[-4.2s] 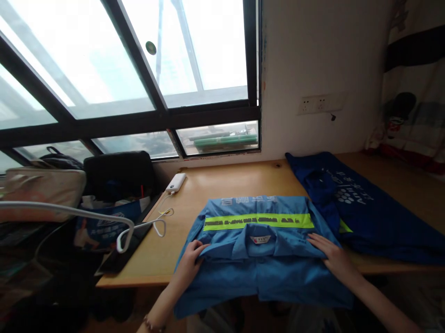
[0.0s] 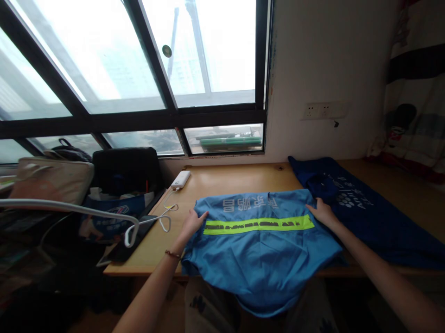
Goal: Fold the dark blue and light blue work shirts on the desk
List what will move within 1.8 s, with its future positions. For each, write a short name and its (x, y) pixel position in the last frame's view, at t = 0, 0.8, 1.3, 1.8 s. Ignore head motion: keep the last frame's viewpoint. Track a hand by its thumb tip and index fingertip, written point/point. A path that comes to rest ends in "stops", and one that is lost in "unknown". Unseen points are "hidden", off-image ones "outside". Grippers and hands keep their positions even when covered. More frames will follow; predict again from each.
right hand: (307, 205)/(315, 200) (309, 187)/(312, 186) (288, 192)/(287, 189) (291, 187)/(290, 187)

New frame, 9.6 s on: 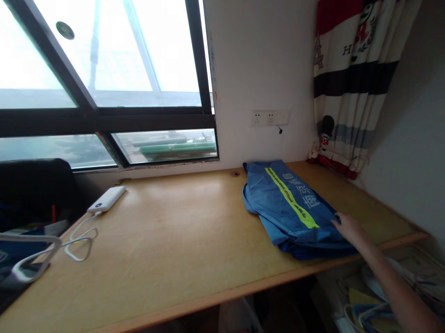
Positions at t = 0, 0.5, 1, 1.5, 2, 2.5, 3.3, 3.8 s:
right hand: (335, 222)/(336, 217) (275, 247)/(269, 229) (249, 254)/(248, 242) (178, 229)/(182, 214) (187, 218)/(186, 210) (187, 221)/(185, 214) (188, 220)/(185, 214) (197, 221)/(201, 212)

